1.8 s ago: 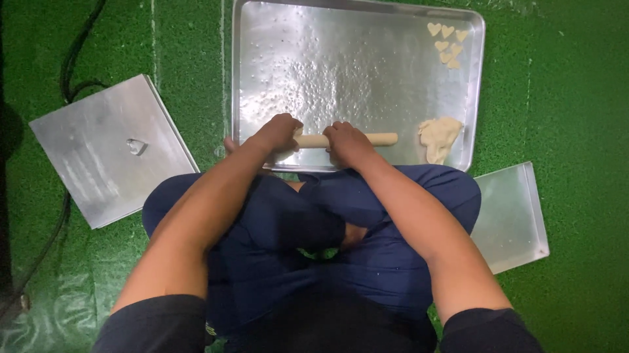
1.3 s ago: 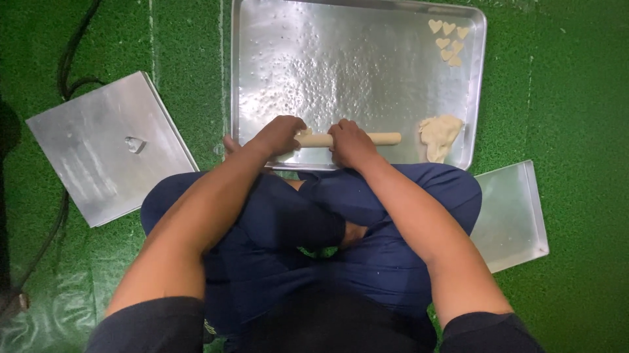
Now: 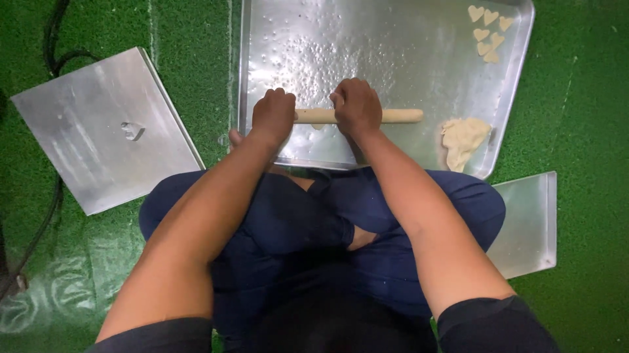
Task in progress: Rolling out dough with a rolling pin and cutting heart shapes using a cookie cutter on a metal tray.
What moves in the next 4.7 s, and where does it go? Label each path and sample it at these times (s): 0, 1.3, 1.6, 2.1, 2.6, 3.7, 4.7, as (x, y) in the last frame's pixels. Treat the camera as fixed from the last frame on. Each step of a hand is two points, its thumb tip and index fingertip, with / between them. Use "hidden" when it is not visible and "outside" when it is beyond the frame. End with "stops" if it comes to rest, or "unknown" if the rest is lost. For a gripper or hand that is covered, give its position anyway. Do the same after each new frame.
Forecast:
wooden rolling pin: (347, 116) (342, 123) (347, 118) (350, 112) (343, 120) (343, 117) (333, 127)
left hand: (291, 117)/(286, 110) (281, 119)/(284, 123) (286, 111)/(289, 107) (292, 103)/(289, 104) (282, 108)/(285, 109) (249, 115)/(231, 65) (260, 105)/(238, 53)
right hand: (336, 95)/(339, 100) (336, 99)/(341, 112) (343, 90)/(348, 98) (350, 73)/(356, 80) (342, 95)/(345, 98) (338, 91)/(360, 66) (325, 111)/(344, 84)

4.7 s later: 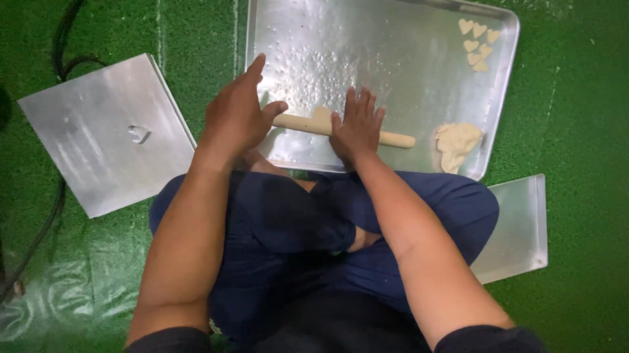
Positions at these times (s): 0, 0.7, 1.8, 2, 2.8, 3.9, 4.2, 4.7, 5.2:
wooden rolling pin: (343, 130) (345, 131) (348, 113) (349, 118) (349, 110) (346, 113) (346, 109) (342, 137) (343, 135)
right hand: (336, 115)/(355, 89) (338, 114)/(356, 88) (348, 72)/(371, 49) (348, 81)/(370, 60) (353, 59)/(376, 38) (348, 66)/(368, 46) (348, 57)/(367, 35) (336, 110)/(358, 89) (336, 102)/(360, 82)

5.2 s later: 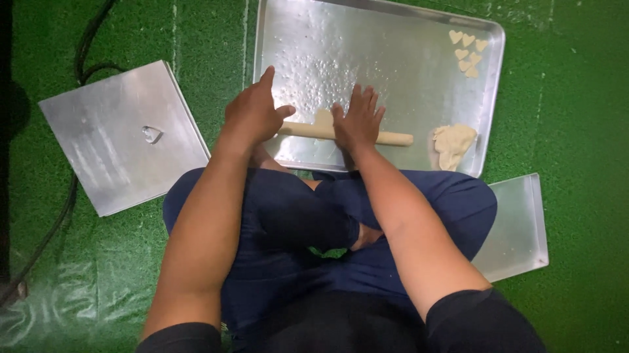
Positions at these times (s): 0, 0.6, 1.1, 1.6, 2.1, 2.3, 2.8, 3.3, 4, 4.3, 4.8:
wooden rolling pin: (344, 134) (349, 113) (349, 137) (358, 152) (527, 116) (615, 164) (530, 223) (517, 234) stops
metal heart cookie cutter: (151, 134) (151, 134) (151, 134) (151, 134) (151, 134) (196, 135) (219, 111) (395, 104) (355, 119) (356, 128) (350, 122)
left hand: (290, 110)/(268, 71) (293, 103)/(270, 66) (289, 106)/(268, 63) (197, 94)/(156, 68) (188, 147)/(173, 130) (194, 142)/(189, 124) (219, 111)/(212, 103) (362, 90)/(363, 81) (352, 117)/(345, 116) (342, 124)/(334, 125) (331, 98)/(322, 91)
right hand: (336, 105)/(359, 87) (348, 59)/(364, 46) (344, 111)/(367, 92) (361, 156)/(359, 146) (523, 141)/(537, 121) (584, 187)/(599, 184) (517, 231)/(529, 236) (487, 135)/(503, 119) (364, 129)/(371, 111) (344, 133)/(349, 114) (346, 131)/(347, 112)

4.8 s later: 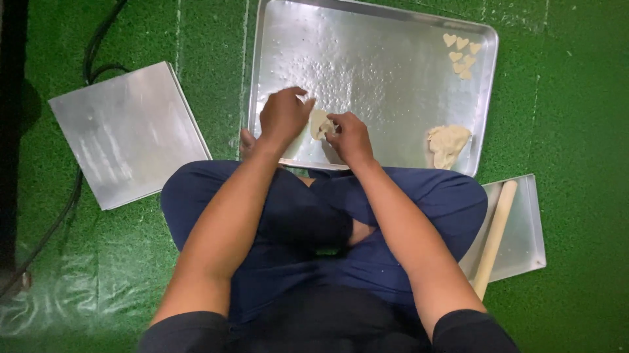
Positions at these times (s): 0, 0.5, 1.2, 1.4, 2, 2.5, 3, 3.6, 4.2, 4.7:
metal heart cookie cutter: (328, 127) (317, 119) stops
left hand: (313, 104)/(304, 97) (299, 94)/(292, 83) stops
right hand: (328, 135)/(329, 117) (325, 126)/(322, 110) (327, 130)/(325, 108) (317, 129)/(323, 116) stops

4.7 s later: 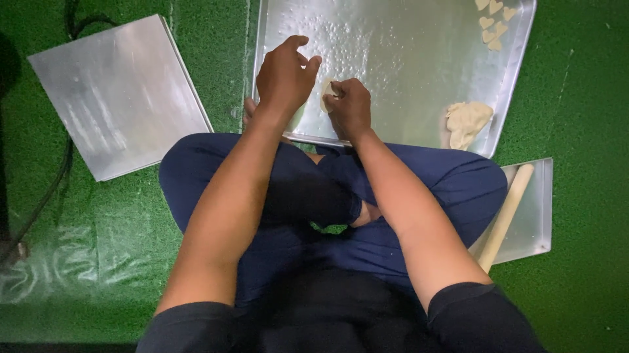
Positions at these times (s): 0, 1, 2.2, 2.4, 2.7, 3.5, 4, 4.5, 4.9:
metal heart cookie cutter: (333, 93) (334, 93) (361, 87) stops
right hand: (328, 98)/(335, 93) (329, 100)/(333, 87) (326, 115)/(344, 102) (326, 114)/(339, 107) (333, 108)/(337, 111) (334, 107)/(335, 111) (327, 107)/(329, 106) (332, 94)/(333, 102) (345, 83)/(347, 84)

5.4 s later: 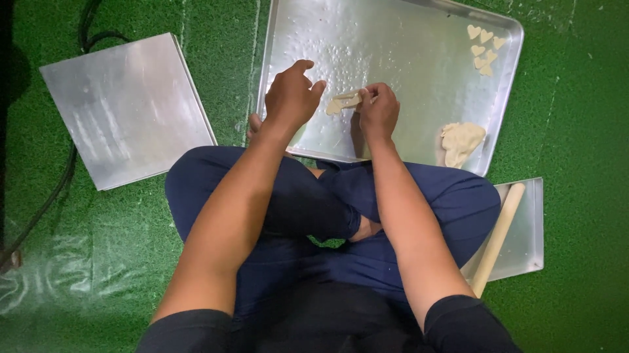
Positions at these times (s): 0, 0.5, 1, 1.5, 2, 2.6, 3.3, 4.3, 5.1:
small piece of dough: (347, 100) (351, 97) (329, 81) (303, 62) hidden hidden hidden (269, 100) (269, 100)
left hand: (320, 85)/(310, 66) (320, 86)/(310, 67) (331, 86)/(317, 71) (306, 67)/(307, 50) (293, 74)/(280, 66) (288, 80)/(282, 79) (279, 101)/(277, 97) (304, 97)/(313, 90) (324, 106)/(324, 110)
right hand: (364, 93)/(366, 95) (366, 87)/(369, 89) (367, 85)/(370, 83) (349, 90)/(352, 80) (333, 118)/(342, 106) (330, 118)/(336, 118) (333, 117)/(337, 111) (340, 116)/(342, 111) (334, 116)/(335, 111)

